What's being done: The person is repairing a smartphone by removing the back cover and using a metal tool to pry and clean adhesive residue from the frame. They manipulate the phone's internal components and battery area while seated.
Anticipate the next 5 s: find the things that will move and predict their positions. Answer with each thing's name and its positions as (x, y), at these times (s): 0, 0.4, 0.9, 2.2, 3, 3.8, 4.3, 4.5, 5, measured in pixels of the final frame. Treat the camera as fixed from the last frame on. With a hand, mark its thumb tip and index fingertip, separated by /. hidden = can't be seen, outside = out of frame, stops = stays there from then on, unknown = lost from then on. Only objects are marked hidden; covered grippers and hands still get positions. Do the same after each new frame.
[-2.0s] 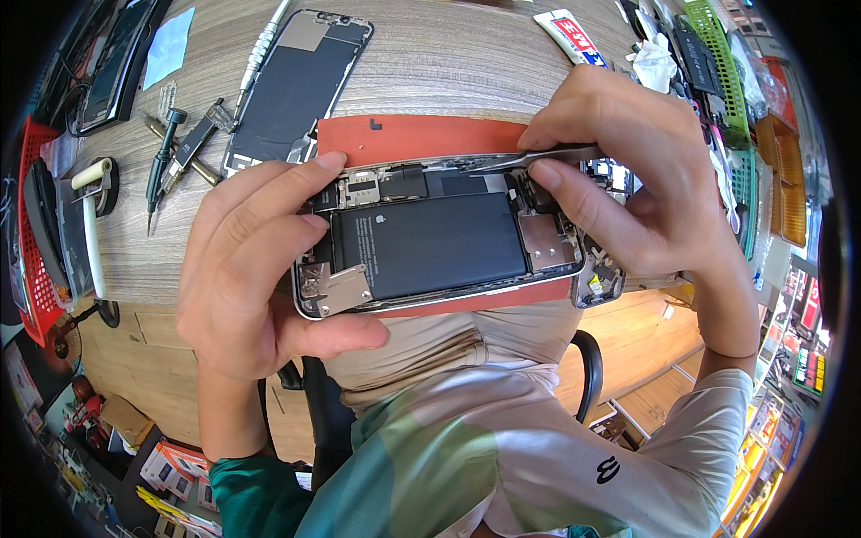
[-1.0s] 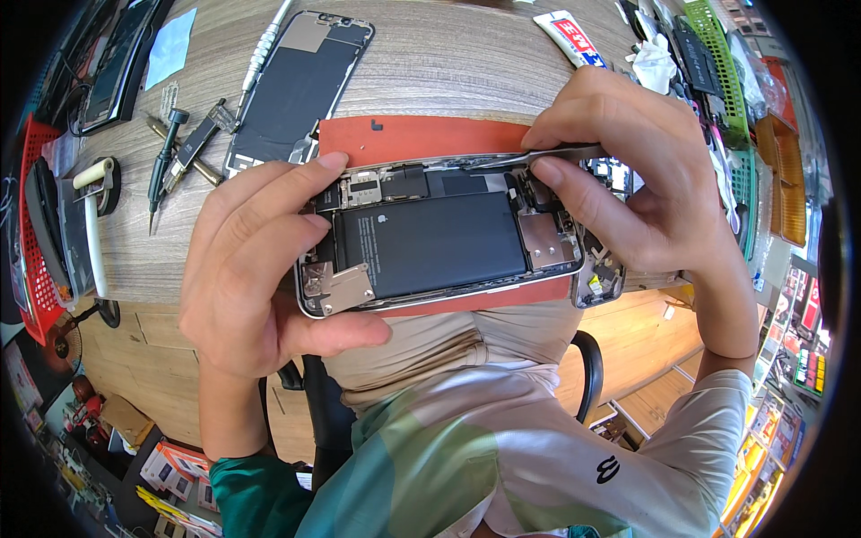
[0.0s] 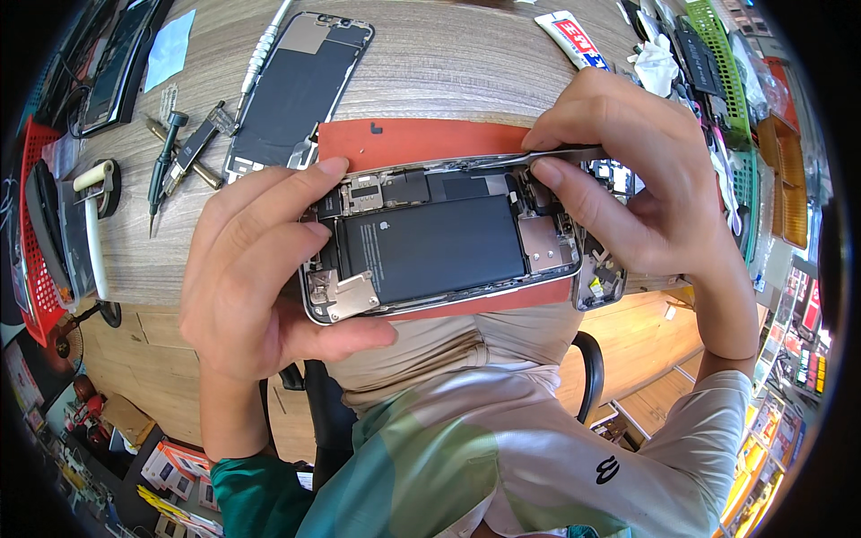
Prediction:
metal tweezers: (538, 157) (538, 159) (538, 161) (533, 158) (535, 161) (539, 150) (557, 142) (582, 140) (558, 160)
right hand: (564, 170)/(553, 145) (565, 166)/(553, 146) (565, 168)/(552, 147) (557, 170)/(545, 142) (558, 168)/(549, 147) (554, 166)/(542, 143) (571, 158)/(559, 133) (599, 159)/(589, 130) (585, 179)/(583, 148)

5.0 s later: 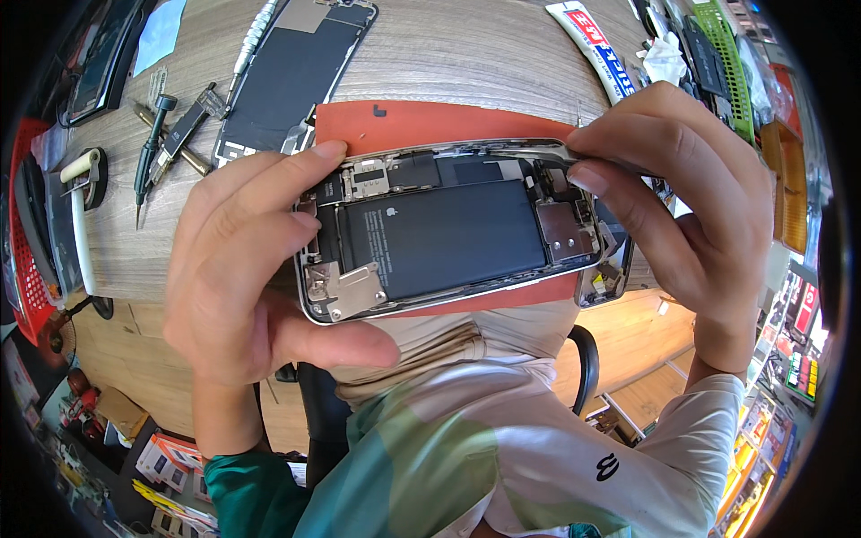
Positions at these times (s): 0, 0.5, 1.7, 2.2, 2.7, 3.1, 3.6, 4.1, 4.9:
metal tweezers: (572, 153) (557, 156) (561, 141) (616, 126) (711, 175) (705, 209) (698, 221) (699, 214) (717, 279)
small metal cover plate: (355, 291) (357, 293) (352, 292) (349, 295) (346, 295) (331, 286) (335, 286) (351, 301) (364, 279)
left hand: (393, 377)/(290, 215) (395, 384)/(290, 215) (393, 375)/(288, 219) (394, 369)/(290, 213) (389, 376)/(289, 213) (352, 398)/(273, 199) (352, 406)/(274, 197) (389, 366)/(293, 236) (374, 285)/(329, 210)
right hand: (599, 174)/(600, 142) (573, 175)/(579, 139) (576, 152)/(570, 126) (641, 144)/(635, 115) (729, 188)/(715, 157) (721, 211)/(708, 186) (715, 217)/(702, 191) (711, 226)/(713, 195) (713, 290)/(727, 237)

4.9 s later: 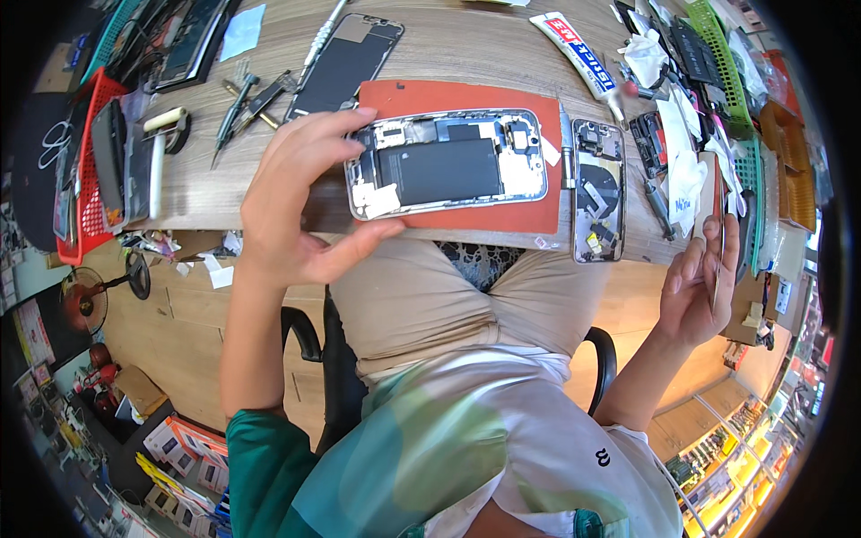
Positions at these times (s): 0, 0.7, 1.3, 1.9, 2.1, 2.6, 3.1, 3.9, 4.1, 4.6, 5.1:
metal tweezers: (718, 249) (697, 222) (690, 224) (690, 223) (690, 222) (690, 224) (690, 228) (701, 231) (695, 227) (697, 225) (673, 235)
small metal cover plate: (382, 200) (383, 204) (372, 190) (368, 167) (354, 79) (443, 57) (454, 66) stops
left hand: (392, 218)/(362, 140) (373, 213)/(368, 184) (366, 205)/(350, 187) (358, 174)/(338, 160) (347, 73)/(326, 74) (441, 53)/(416, 45) (421, 35)/(397, 22) (343, 174)/(335, 134) (352, 179)/(342, 134) (345, 175)/(340, 132) (339, 165)/(344, 127)
right hand: (715, 260)/(723, 206) (688, 211)/(705, 184) (682, 210)/(700, 184) (683, 211)/(699, 184) (682, 209)/(699, 182) (682, 210)/(697, 183) (683, 212)/(698, 186) (693, 212)/(711, 190) (688, 210)/(709, 188) (686, 208)/(703, 187) (638, 213)/(658, 197)

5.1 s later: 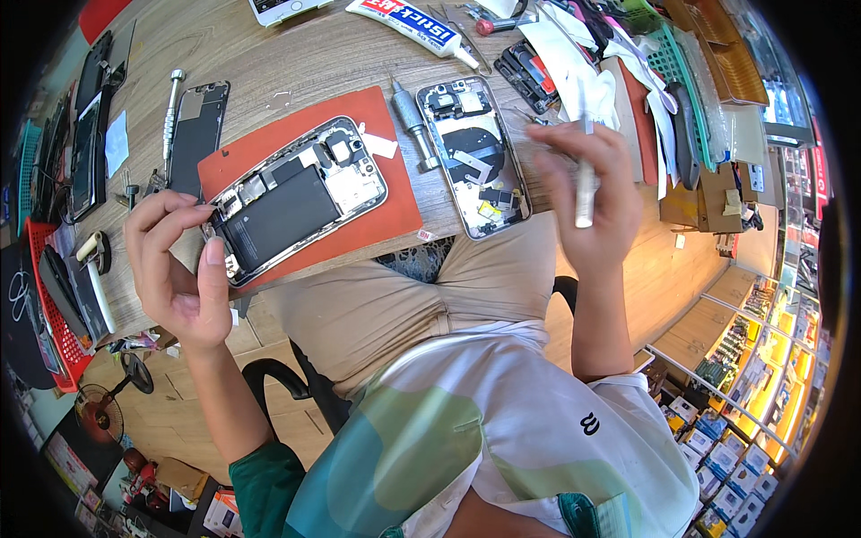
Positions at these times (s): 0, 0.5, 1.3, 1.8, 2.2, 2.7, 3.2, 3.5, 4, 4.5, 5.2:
opened smartphone with battery: (297, 202) (297, 202) (297, 202) (290, 206) (290, 204) (292, 204) (289, 205) (292, 204) (291, 203) (287, 191) (365, 221)
metal tweezers: (585, 168) (523, 168) (583, 190) (667, 161) (519, 148) (333, 139) (309, 140) (321, 140) (543, 100) (535, 219) (481, 258)
right hand: (535, 159)/(551, 133) (492, 178)/(496, 147) (534, 182)/(559, 145) (702, 162)/(636, 95) (491, 218)/(461, 131) (378, 197)/(348, 139) (376, 203)/(344, 138) (364, 201)/(324, 133) (527, 117)/(501, 101) (541, 202)/(506, 183) (442, 186)/(411, 222)

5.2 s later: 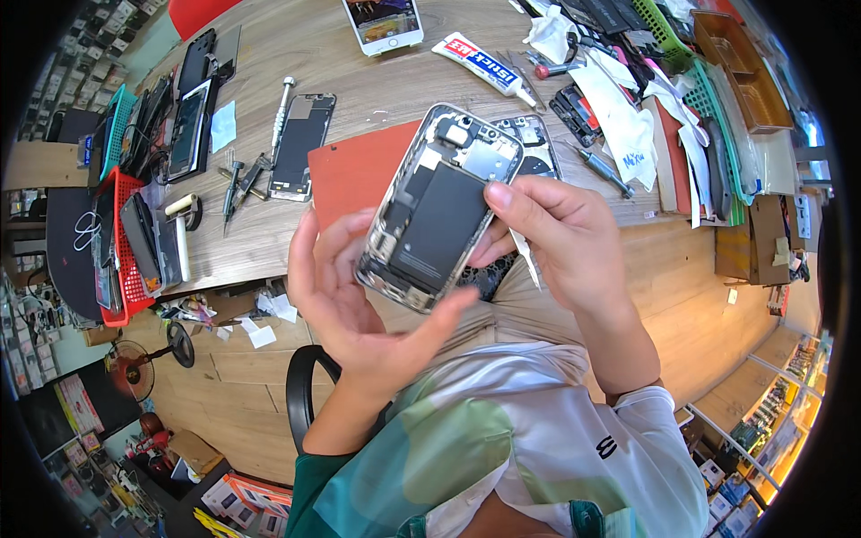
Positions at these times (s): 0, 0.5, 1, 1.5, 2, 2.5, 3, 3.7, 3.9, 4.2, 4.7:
opened smartphone with battery: (439, 208) (474, 285) (454, 286) (456, 286) (456, 284) (461, 289) (474, 288) (461, 290) (459, 293) (461, 291) (472, 289)
metal tweezers: (522, 247) (551, 283) (664, 226) (588, 293) (569, 293) (574, 272) (572, 280) (582, 271) (580, 275) (606, 268) (604, 247)
left hand: (464, 294)/(305, 212) (375, 274)/(510, 264) (379, 274)/(503, 254) (358, 292)/(500, 265) (350, 307)/(494, 268) (403, 306)/(503, 290) (411, 282)/(506, 279) (396, 272)/(494, 236) (405, 280)/(506, 250) (404, 283)/(507, 266) (419, 284)/(512, 265)
right hand: (496, 188)/(473, 217) (531, 246)/(513, 260) (671, 246)/(625, 159) (560, 298)/(568, 275) (526, 288)/(539, 269) (529, 282)/(532, 264) (530, 278)/(531, 262) (569, 264)/(559, 240) (571, 274)/(554, 244) (639, 267)/(586, 240) (603, 263)/(581, 217)

